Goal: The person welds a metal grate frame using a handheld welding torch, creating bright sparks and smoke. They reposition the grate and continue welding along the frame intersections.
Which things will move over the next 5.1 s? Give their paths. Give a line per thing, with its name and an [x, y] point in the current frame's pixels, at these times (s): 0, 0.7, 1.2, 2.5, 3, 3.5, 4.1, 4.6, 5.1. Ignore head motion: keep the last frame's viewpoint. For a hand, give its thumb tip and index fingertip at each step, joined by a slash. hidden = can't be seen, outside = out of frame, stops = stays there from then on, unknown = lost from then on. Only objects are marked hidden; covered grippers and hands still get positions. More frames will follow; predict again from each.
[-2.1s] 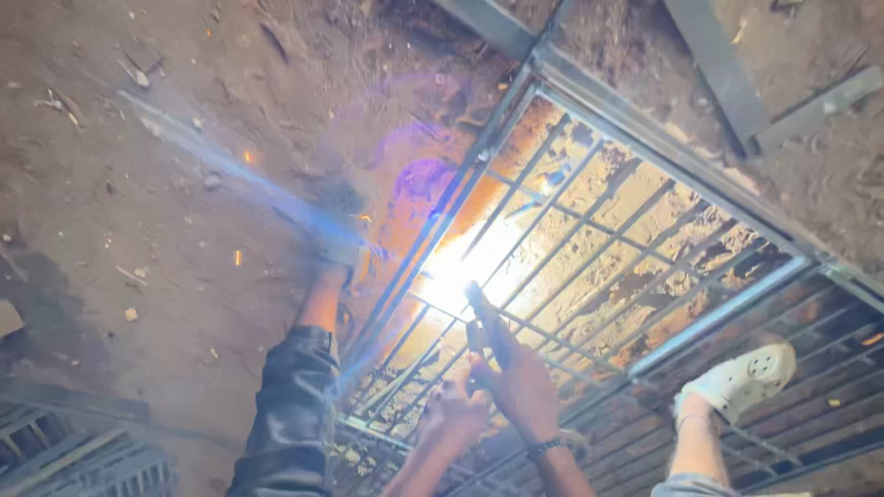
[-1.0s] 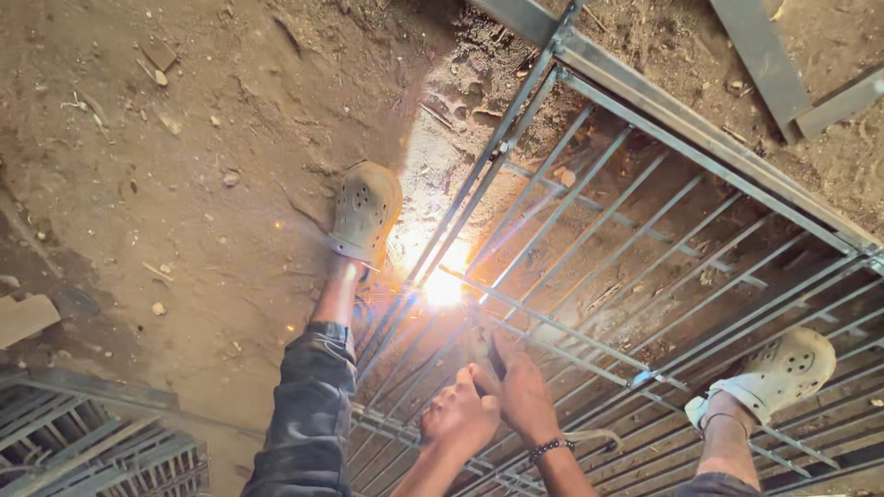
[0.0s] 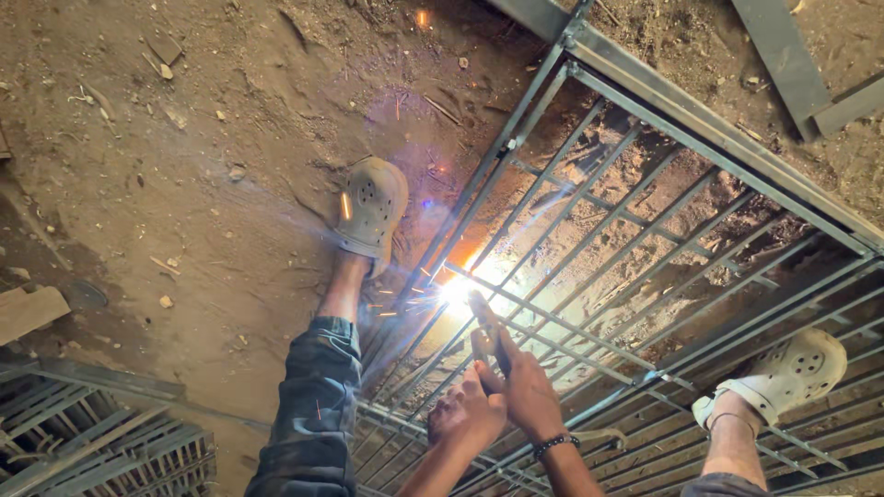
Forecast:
welding electrode holder: [490, 335] [659, 389] [628, 383] [625, 393] [620, 385] [647, 380] [642, 397] [642, 388] [637, 388]
red tape measure: hidden [516, 421] [511, 406] [504, 405] [501, 404] [501, 399] [501, 407] stops
left hand: [495, 395]/[470, 369] [530, 392]/[527, 398] [521, 374]/[522, 355] [512, 375]/[513, 354] [508, 374]/[509, 355] [515, 376]/[510, 376] [512, 371]/[513, 357] stops
right hand: [482, 367]/[502, 328] [647, 423]/[682, 382] [617, 423]/[647, 378] [604, 420]/[637, 375] [600, 416]/[632, 372] [639, 418]/[668, 389] [628, 423]/[653, 384] [625, 416]/[655, 388] [620, 419]/[654, 387]

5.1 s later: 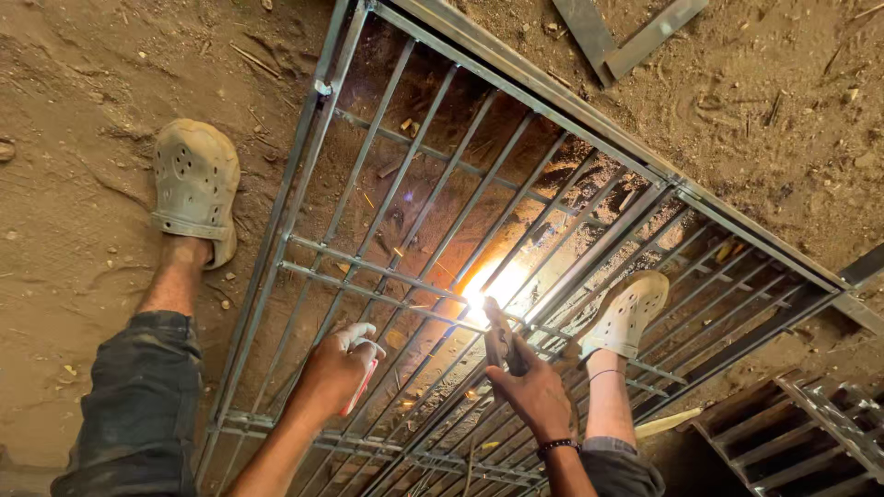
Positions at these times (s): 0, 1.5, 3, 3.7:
welding electrode holder: [501, 340] [525, 351] [560, 384] [472, 454]
red tape measure: [359, 384] [357, 383] [341, 364] outside
left hand: [369, 349]/[373, 333] [369, 346]/[378, 333] [355, 324]/[367, 309] outside
right hand: [486, 372]/[519, 337] [509, 373]/[530, 340] [561, 386]/[555, 374] [463, 466]/[449, 471]

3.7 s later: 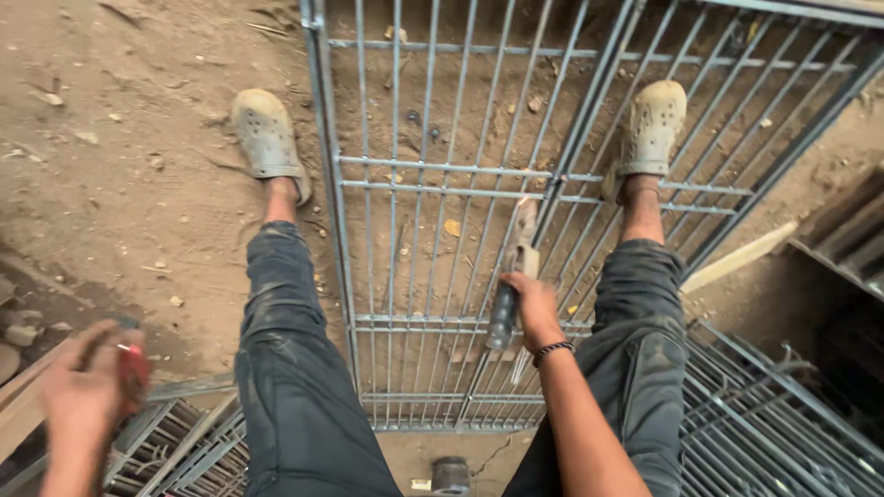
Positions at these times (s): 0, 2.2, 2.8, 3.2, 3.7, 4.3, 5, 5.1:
welding electrode holder: [517, 273] outside outside outside outside outside outside outside
red tape measure: [130, 367] hidden outside outside outside outside outside outside
right hand: [509, 281]/[503, 291] outside outside outside outside outside outside outside

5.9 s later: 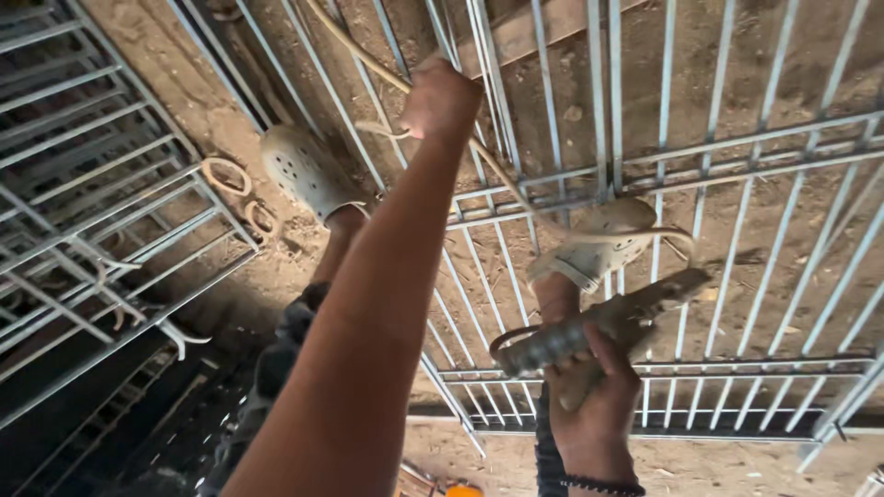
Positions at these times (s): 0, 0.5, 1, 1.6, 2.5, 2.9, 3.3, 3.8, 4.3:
welding electrode holder: [608, 329] [703, 306] [691, 302] [687, 293] hidden hidden hidden hidden hidden
red tape measure: [342, 251] [445, 161] [438, 63] [467, 61] hidden hidden hidden hidden hidden
left hand: [471, 79]/[438, 72] [498, 121]/[478, 114] [445, 10]/outside [476, 8]/[476, 24] unknown
right hand: [598, 324]/[588, 319] [685, 334]/[688, 316] [683, 323]/[675, 313] [675, 317]/[666, 301] unknown

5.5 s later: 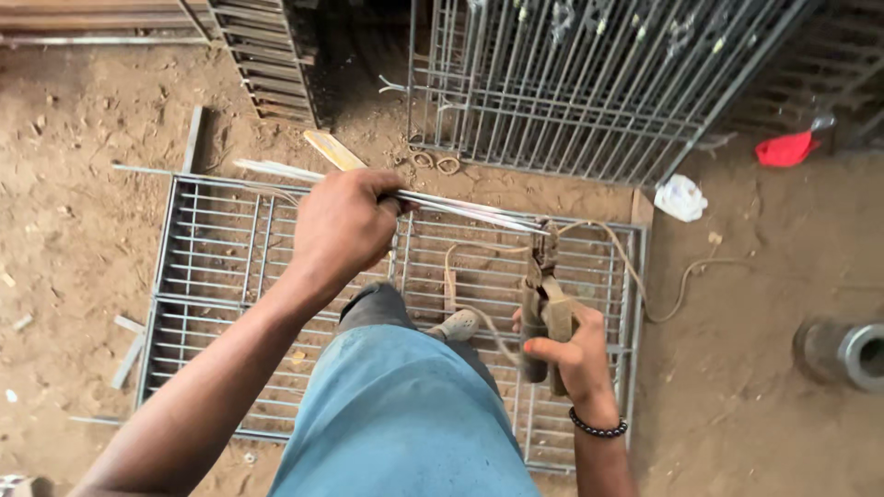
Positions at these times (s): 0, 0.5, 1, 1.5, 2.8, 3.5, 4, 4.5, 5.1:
welding electrode holder: [541, 306] [449, 304] [397, 308] [403, 309] [339, 379] [267, 391] [229, 268] outside [137, 285]
red tape measure: hidden hidden hidden hidden outside outside outside outside [169, 380]
bunch of welding rods: [394, 195] [291, 210] [164, 245] [139, 332] outside outside outside outside [163, 392]
single welding rod: hidden hidden hidden hidden [238, 451] [212, 459] [166, 337] outside [145, 323]
left hand: [401, 202]/[409, 201] [299, 217]/[311, 206] [194, 255]/[214, 249] [164, 333]/[177, 321] outside outside outside outside [159, 385]/[165, 382]
right hand: [529, 344]/[522, 312] [438, 342]/[438, 308] [387, 350]/[401, 294] [407, 350]/[405, 303] [364, 421]/[350, 359] [293, 426]/[280, 378] [231, 293]/[243, 271] outside [150, 297]/[129, 274]

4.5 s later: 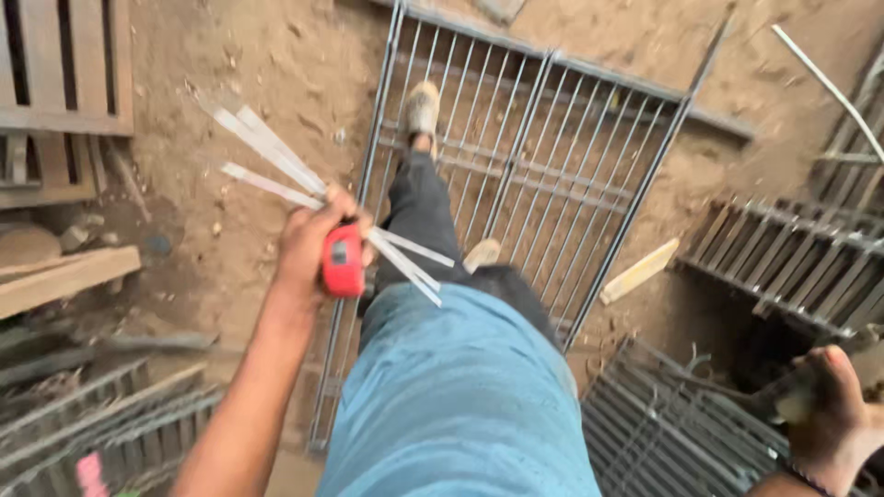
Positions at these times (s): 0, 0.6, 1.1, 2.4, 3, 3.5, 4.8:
welding electrode holder: [815, 387] [592, 140] [544, 141] [533, 158] [535, 159] [536, 161] [548, 165]
red tape measure: [343, 260] [474, 171] [487, 175] [477, 187] stops
bunch of welding rods: [331, 207] [459, 146] [464, 148] [457, 159] stops
single welding rod: [833, 88] [537, 107] [502, 118] [491, 132] [493, 132] [495, 134] [511, 139]
left hand: [338, 192]/[345, 207] [466, 138]/[470, 153] [475, 148]/[480, 164] [467, 160]/[470, 175] stops
right hand: [823, 364]/[832, 361] [575, 160]/[608, 132] [538, 158]/[554, 133] [526, 179]/[541, 153] [526, 175]/[543, 152] [528, 178]/[545, 155] [540, 180]/[561, 160]

